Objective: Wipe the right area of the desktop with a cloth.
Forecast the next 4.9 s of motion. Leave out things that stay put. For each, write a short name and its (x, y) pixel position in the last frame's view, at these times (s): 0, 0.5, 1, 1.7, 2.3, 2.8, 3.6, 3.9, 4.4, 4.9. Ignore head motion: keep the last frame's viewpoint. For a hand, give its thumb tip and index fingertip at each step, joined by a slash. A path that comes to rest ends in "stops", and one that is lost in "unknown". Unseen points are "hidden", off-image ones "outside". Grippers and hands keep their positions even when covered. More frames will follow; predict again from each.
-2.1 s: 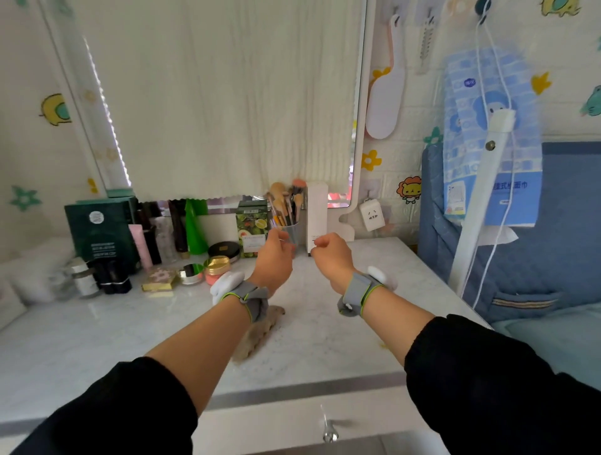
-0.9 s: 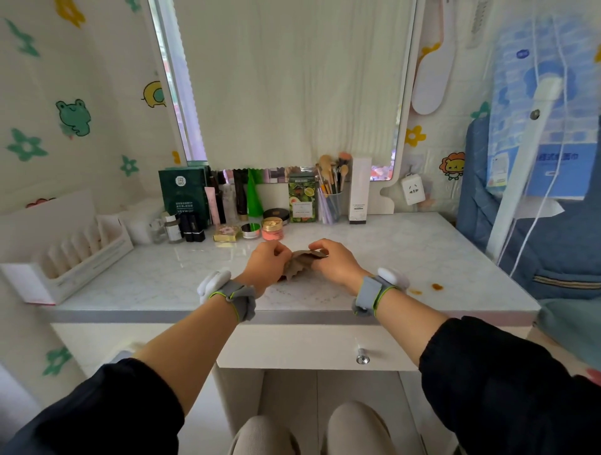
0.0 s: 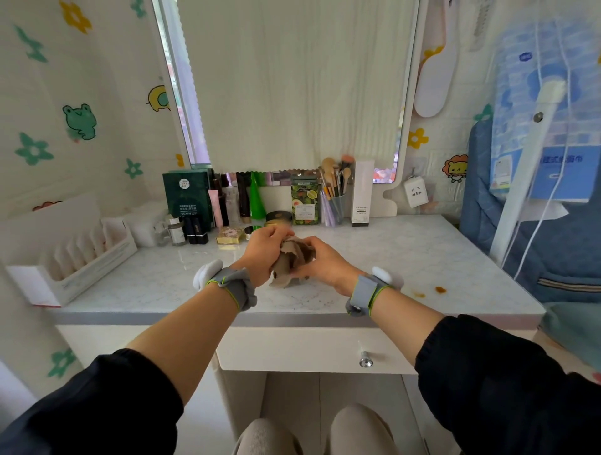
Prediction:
brown cloth: (290, 260) (292, 266) (286, 287) (300, 289) (301, 283) (375, 287) (401, 294) (350, 286) (335, 262) (404, 287)
left hand: (286, 222)/(294, 234) (298, 237)/(298, 247) (253, 249)/(248, 254) (296, 261)/(283, 264) (325, 267)/(296, 255) (404, 271)/(374, 254) (418, 271)/(398, 254) (368, 269)/(356, 253) (352, 246)/(337, 232) (424, 269)/(414, 248)
right hand: (287, 274)/(295, 249) (308, 246)/(307, 249) (300, 277)/(305, 281) (305, 277)/(316, 287) (350, 266)/(344, 276) (406, 255)/(398, 263) (416, 257)/(409, 268) (382, 267)/(378, 277) (385, 259)/(380, 257) (446, 256)/(436, 250)

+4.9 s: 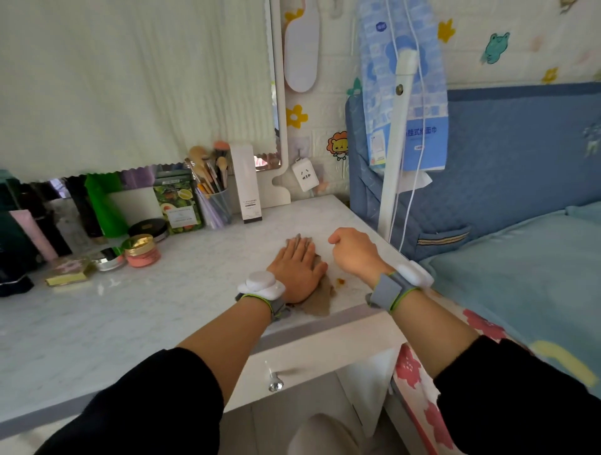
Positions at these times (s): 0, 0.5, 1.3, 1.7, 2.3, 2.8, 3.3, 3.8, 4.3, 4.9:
brown cloth: (306, 281) (340, 293) (297, 259) (295, 238) (293, 234) (311, 221) (330, 220) (354, 252) (365, 293) (369, 270)
left hand: (321, 260)/(310, 239) (358, 270)/(336, 247) (307, 239)/(290, 222) (305, 221)/(289, 208) (266, 217)/(266, 219) (269, 220)/(272, 215) (270, 222)/(274, 217) (273, 244)/(273, 234) (323, 263)/(331, 254) (353, 281)/(349, 266)
right hand: (340, 244)/(330, 238) (358, 249)/(352, 248) (347, 237)/(346, 242) (344, 229)/(341, 234) (277, 225)/(281, 214) (299, 207)/(306, 199) (319, 208)/(332, 199) (336, 240)/(356, 227) (346, 270)/(369, 256) (362, 255)/(380, 240)

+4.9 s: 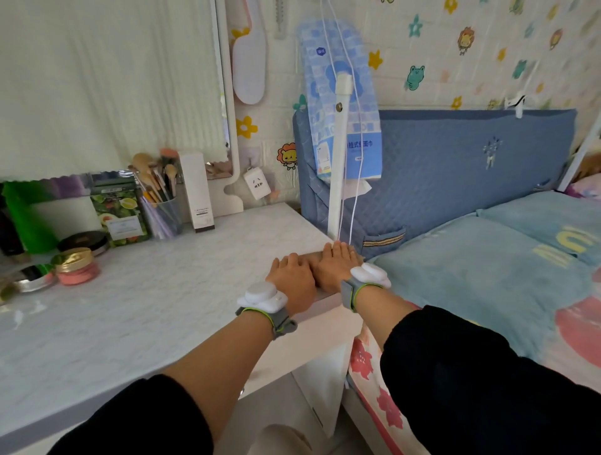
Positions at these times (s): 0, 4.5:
brown cloth: (321, 270) outside
left hand: (307, 281)/(303, 268) outside
right hand: (314, 257)/(330, 242) outside

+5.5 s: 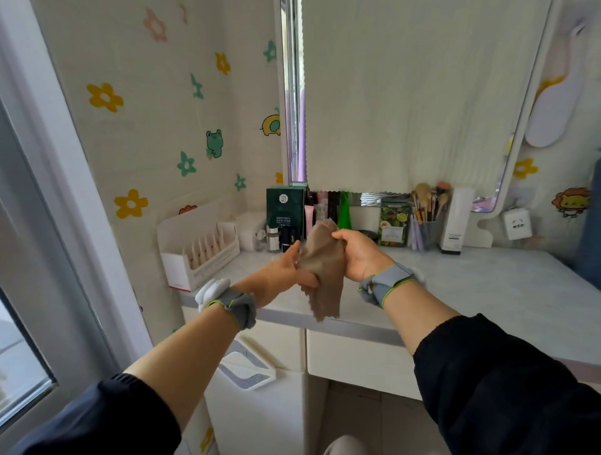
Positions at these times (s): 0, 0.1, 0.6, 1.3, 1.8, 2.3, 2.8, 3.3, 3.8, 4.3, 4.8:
brown cloth: (322, 267) (326, 260) (358, 253) (355, 277) (342, 269) (343, 292) (359, 292) (358, 292) (396, 285) (518, 296) outside
left hand: (319, 285)/(300, 243) (324, 266)/(310, 239) (348, 243)/(351, 237) (349, 235)/(346, 242) (310, 224)/(310, 231) (314, 260)/(310, 269) (346, 258)/(354, 276) (346, 282)/(333, 287) (383, 275)/(375, 280) (499, 279)/(480, 272) (584, 318)/(583, 310)
right hand: (331, 237)/(321, 239) (337, 231)/(327, 234) (375, 230)/(368, 230) (356, 241)/(341, 254) (366, 271)/(366, 272) (372, 282)/(371, 287) (375, 265)/(374, 284) (368, 295)/(370, 291) (407, 288)/(407, 283) (530, 297)/(533, 294) outside

